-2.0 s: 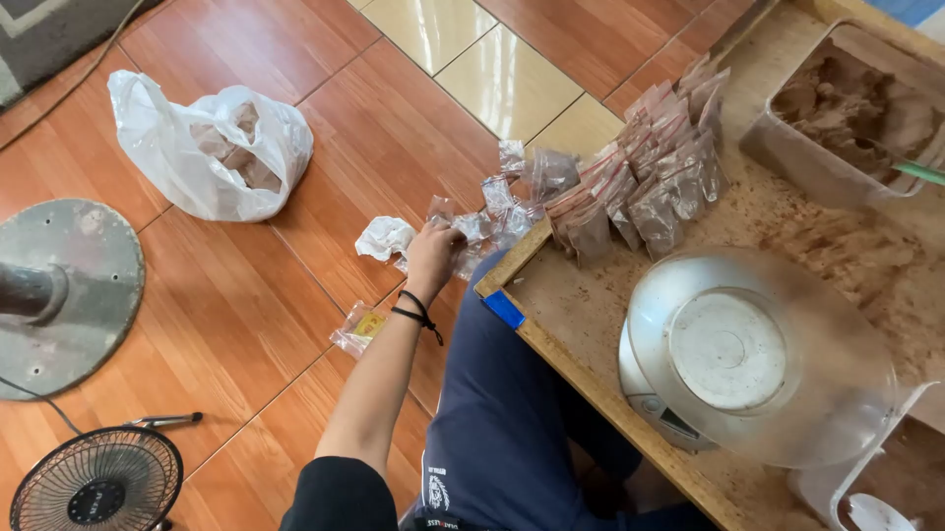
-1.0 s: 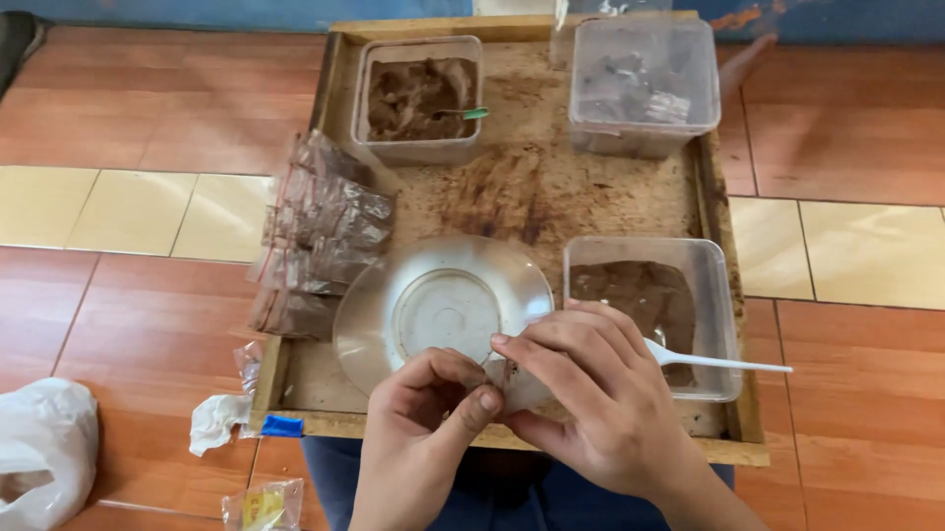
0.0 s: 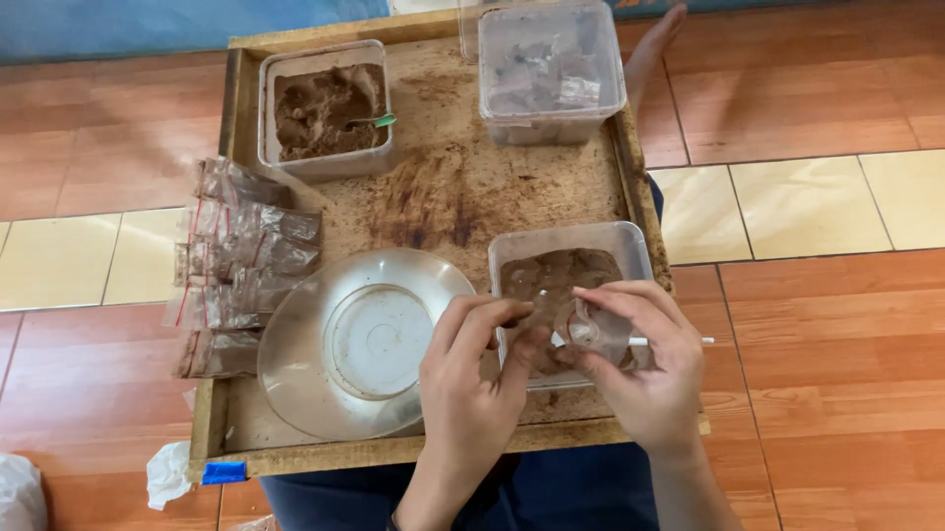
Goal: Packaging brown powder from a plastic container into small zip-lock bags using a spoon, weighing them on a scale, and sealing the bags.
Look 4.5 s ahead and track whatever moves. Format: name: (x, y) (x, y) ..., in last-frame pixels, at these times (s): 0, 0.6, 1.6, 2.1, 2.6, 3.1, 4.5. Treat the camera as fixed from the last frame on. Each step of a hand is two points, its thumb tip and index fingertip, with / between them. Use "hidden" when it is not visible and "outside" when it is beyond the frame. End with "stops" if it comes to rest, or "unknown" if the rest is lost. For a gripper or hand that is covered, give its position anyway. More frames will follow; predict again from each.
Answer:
small clear zip-lock bag: (573, 324) (572, 352) (578, 347) (572, 346) (526, 344) (512, 336) (579, 326)
white plastic spoon: (638, 341) (638, 341) (638, 341) (638, 341) (638, 341) (609, 320) (703, 282)
left hand: (541, 334)/(527, 309) (587, 395)/(562, 320) (577, 372)/(565, 312) (574, 349)/(561, 301) (562, 351)/(518, 310) (550, 360)/(503, 299) (606, 337)/(573, 289)
right hand: (559, 361)/(580, 293) (541, 369)/(567, 317) (573, 382)/(582, 347) (576, 375)/(586, 359) (658, 314)/(671, 279) (625, 323)/(622, 305) (720, 289)/(735, 274)

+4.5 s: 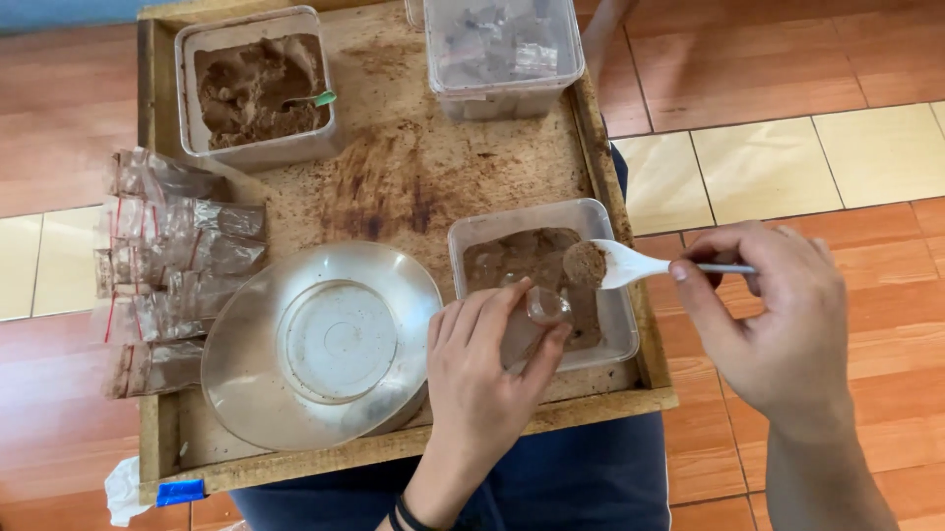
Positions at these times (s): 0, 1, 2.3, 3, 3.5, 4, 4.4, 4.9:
small clear zip-lock bag: (534, 319) (536, 291) (505, 294) (542, 294) (537, 307) stops
white plastic spoon: (660, 265) (646, 259) (585, 281) (640, 259) (590, 249) (591, 294) (594, 274) (626, 246)
left hand: (563, 329)/(527, 280) (562, 296)/(516, 254) (538, 313)/(489, 257) (572, 305)/(524, 256) (562, 321)/(519, 273) stops
right hand: (677, 272)/(691, 257) (679, 256)/(703, 256) (600, 286)/(602, 271) (673, 251)/(700, 257) (593, 244)/(602, 222) (599, 294)/(599, 280) (595, 285)/(597, 266) (640, 245)/(645, 233)

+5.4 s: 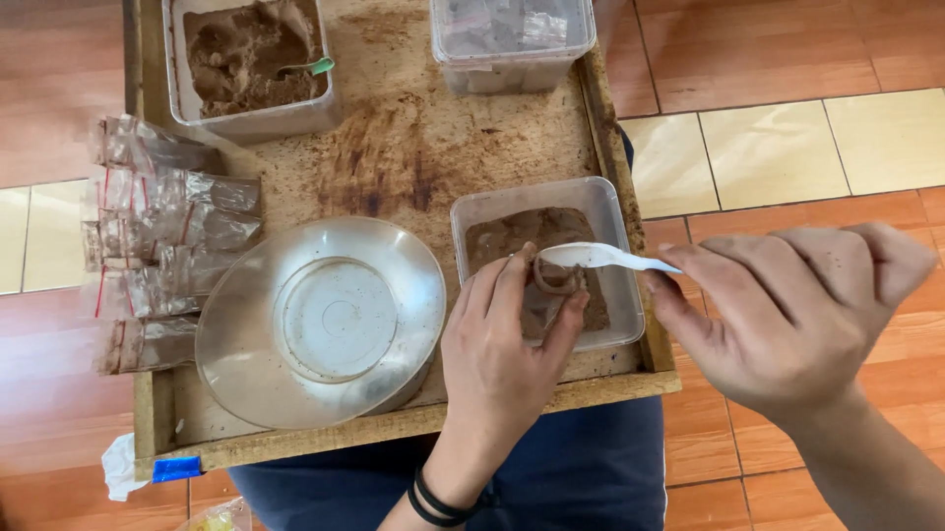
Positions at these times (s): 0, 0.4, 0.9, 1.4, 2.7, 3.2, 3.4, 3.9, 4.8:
small clear zip-lock bag: (551, 285) (537, 288) (510, 274) (506, 280) (553, 294) (551, 286) (556, 275) (605, 246) (588, 273)
white plastic spoon: (623, 258) (611, 245) (569, 288) (565, 300) (611, 280) (609, 307) stops
left hand: (577, 298)/(530, 248) (571, 296)/(525, 247) (543, 288)/(495, 242) (540, 294)/(489, 246) (572, 304)/(530, 259) (576, 304)/(539, 261) (584, 299)/(549, 254) (538, 288)/(528, 282) (587, 287)/(571, 252)
right hand: (638, 253)/(678, 250) (624, 250)/(634, 229) (572, 293)/(580, 276) (562, 307)/(570, 295) (633, 290)/(642, 267) (586, 326)/(590, 249) (575, 306)/(585, 238) (624, 272)/(638, 245) (607, 266)/(608, 264)

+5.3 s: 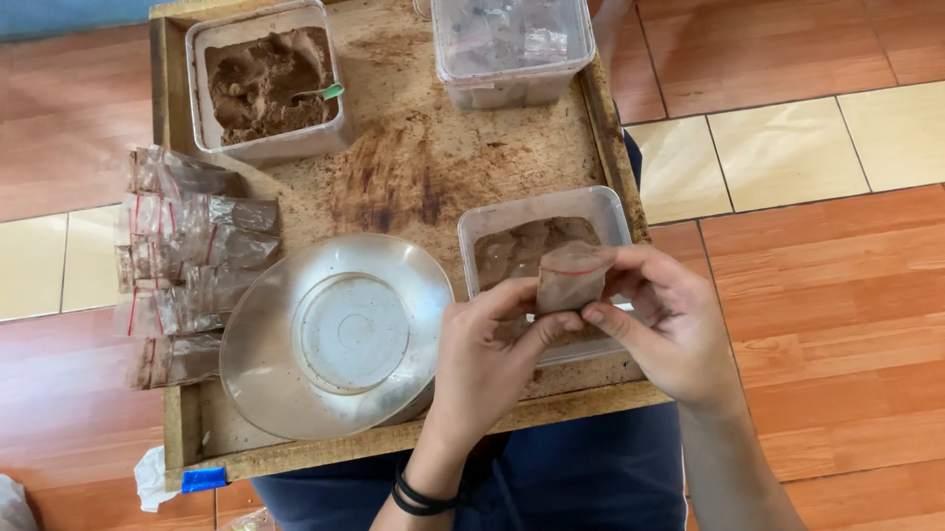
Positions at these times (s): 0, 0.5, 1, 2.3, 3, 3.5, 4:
right hand: (583, 315)/(585, 268) (586, 335)/(601, 255) (582, 326)/(585, 298) (570, 327)/(573, 303) (593, 333)/(598, 299) (590, 330)/(604, 303) (593, 336)/(600, 279)

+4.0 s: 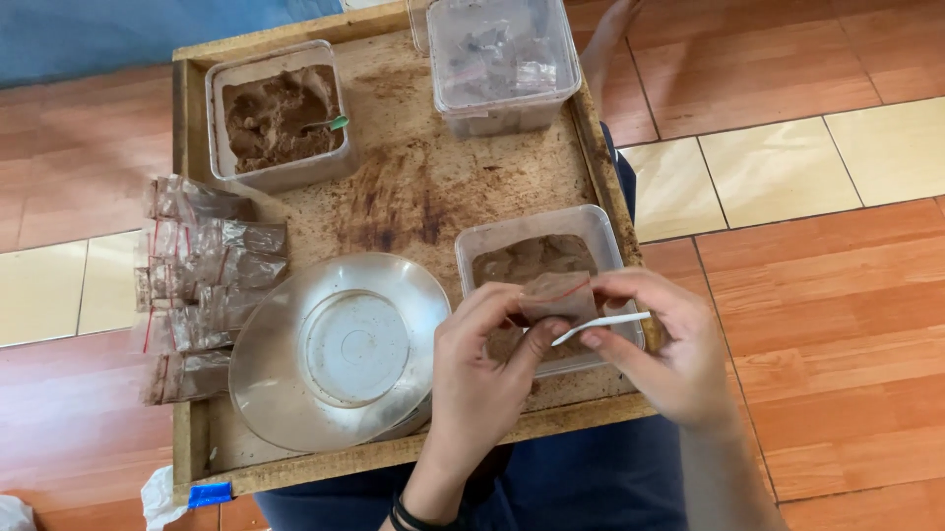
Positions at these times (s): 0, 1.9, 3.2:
small clear zip-lock bag: (557, 299) (514, 318) (139, 385)
white plastic spoon: (598, 322) (648, 324) (596, 303)
left hand: (569, 328)/(559, 304) (502, 332)/(494, 321) (156, 383)/(135, 381)
right hand: (585, 343)/(590, 289) (695, 302)/(686, 301) (595, 362)/(596, 358)

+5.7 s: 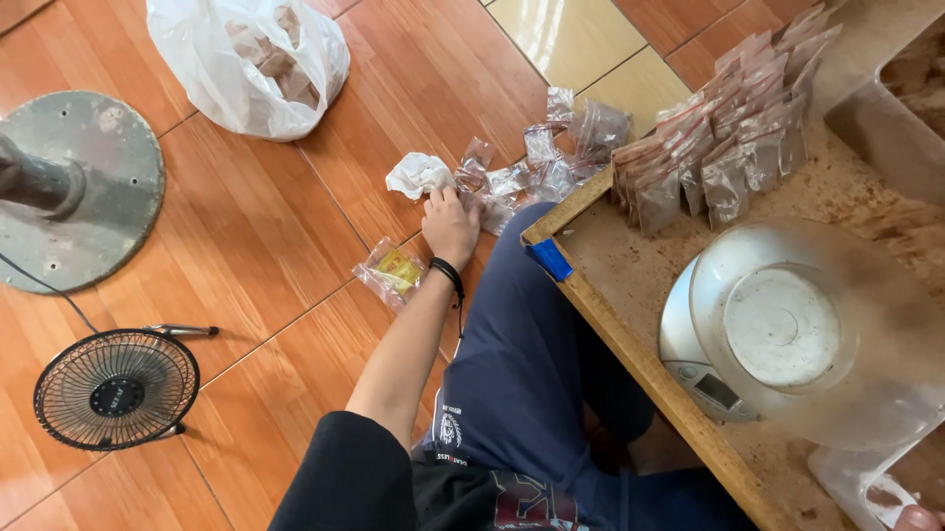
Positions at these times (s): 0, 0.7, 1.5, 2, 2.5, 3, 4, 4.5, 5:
small clear zip-lock bag: (472, 204) (530, 224) outside outside outside outside outside outside outside
left hand: (480, 206)/(457, 195) (526, 226)/(507, 223) outside outside outside outside outside outside outside

